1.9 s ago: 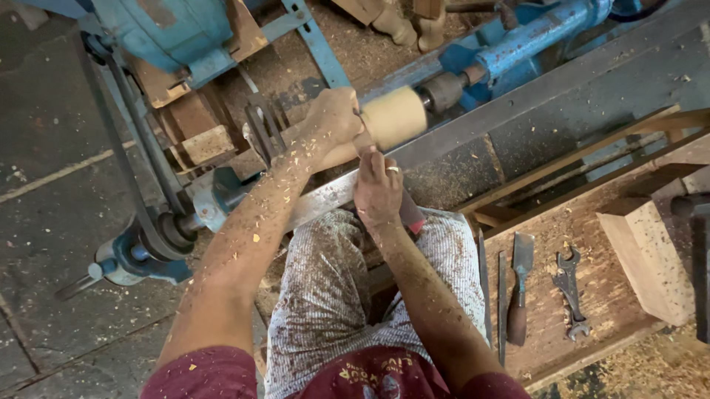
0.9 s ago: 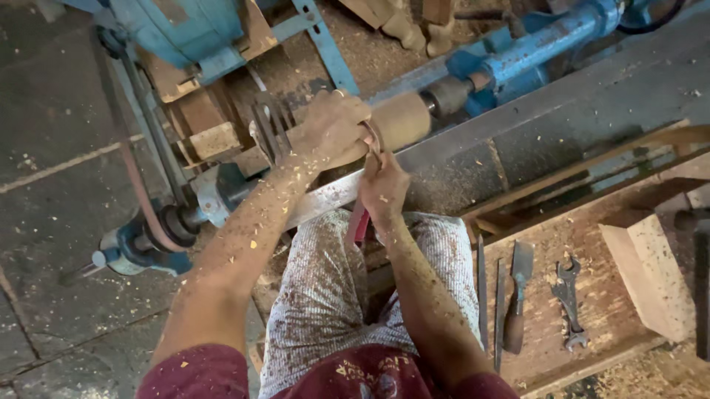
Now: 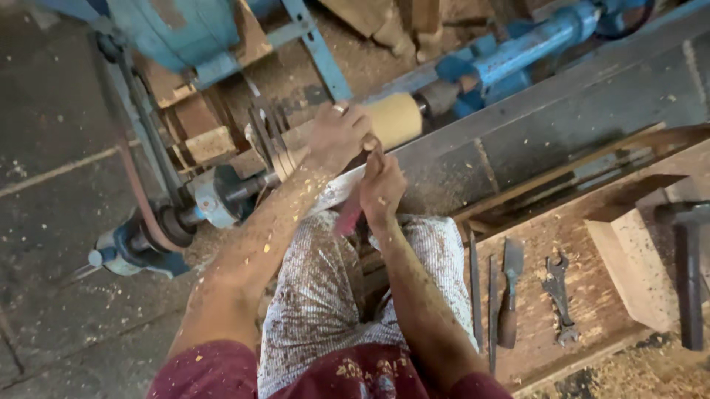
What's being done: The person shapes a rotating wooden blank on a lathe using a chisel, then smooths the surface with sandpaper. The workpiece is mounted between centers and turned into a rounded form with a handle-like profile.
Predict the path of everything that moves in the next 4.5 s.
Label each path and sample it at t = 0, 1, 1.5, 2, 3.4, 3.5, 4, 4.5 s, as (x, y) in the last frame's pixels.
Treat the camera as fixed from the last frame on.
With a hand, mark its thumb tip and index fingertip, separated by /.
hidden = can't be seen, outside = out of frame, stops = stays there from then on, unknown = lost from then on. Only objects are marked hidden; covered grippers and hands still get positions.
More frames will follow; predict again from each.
flat chisel with red handle: (362, 186) (385, 189) (386, 190) (392, 191) (383, 186) (384, 186) (383, 187) (382, 180)
left hand: (368, 134)/(365, 124) (368, 124)/(357, 143) (363, 127)/(362, 143) (357, 130)/(356, 136) (355, 134)/(354, 130) (352, 153)/(348, 129) (356, 129)/(352, 130) (369, 122)/(358, 136)
right hand: (373, 155)/(378, 160) (366, 179)/(376, 148) (365, 177)/(372, 153) (366, 181)/(370, 154) (356, 175)/(359, 153) (359, 175)/(361, 153) (360, 174)/(364, 149) (363, 178)/(370, 145)

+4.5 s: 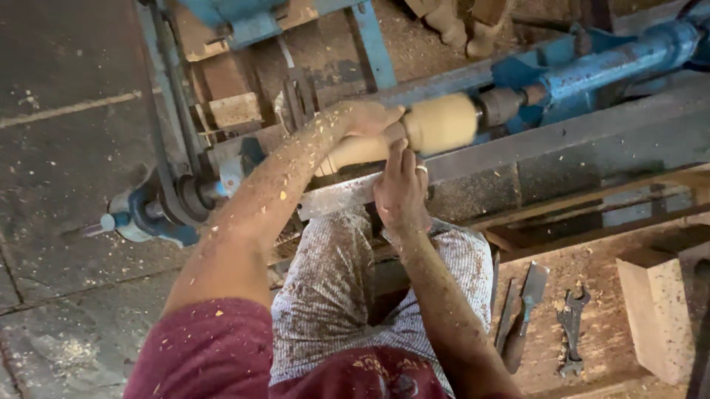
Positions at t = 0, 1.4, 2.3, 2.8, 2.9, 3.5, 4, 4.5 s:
flat chisel with red handle: (408, 177) (390, 189) (372, 206) (372, 208) (373, 206) (373, 204) (370, 202) (369, 199)
left hand: (405, 111)/(388, 123) (363, 161)/(356, 147) (355, 156)/(352, 137) (359, 158)/(355, 135) (356, 162)/(352, 137) (358, 161)/(357, 136) (354, 160)/(355, 139) (363, 150)/(371, 131)
right hand: (389, 173)/(404, 139) (377, 178)/(377, 176) (354, 162)/(361, 164) (356, 157)/(361, 159) (354, 159)/(363, 164) (358, 151)/(368, 166) (359, 150)/(372, 166) (364, 149)/(372, 168)

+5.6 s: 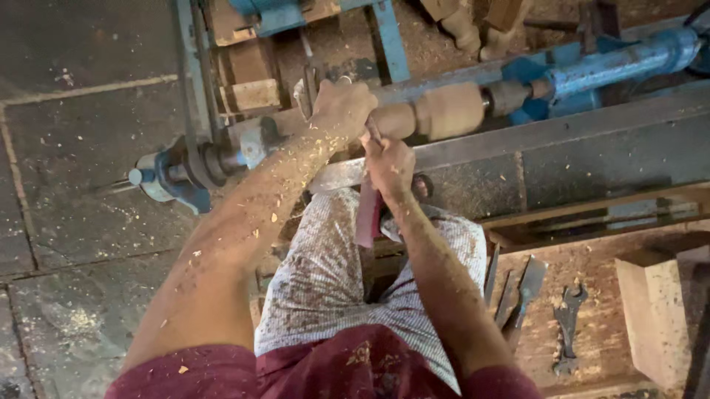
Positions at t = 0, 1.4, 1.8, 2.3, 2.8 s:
left hand: (363, 119)/(362, 113) (381, 130)/(397, 100) (392, 130)/(401, 105) (389, 125)/(397, 108) (396, 118)/(406, 100)
right hand: (363, 131)/(374, 150) (384, 130)/(384, 135) (392, 136)/(391, 145) (392, 134)/(385, 135) (395, 127)/(400, 134)

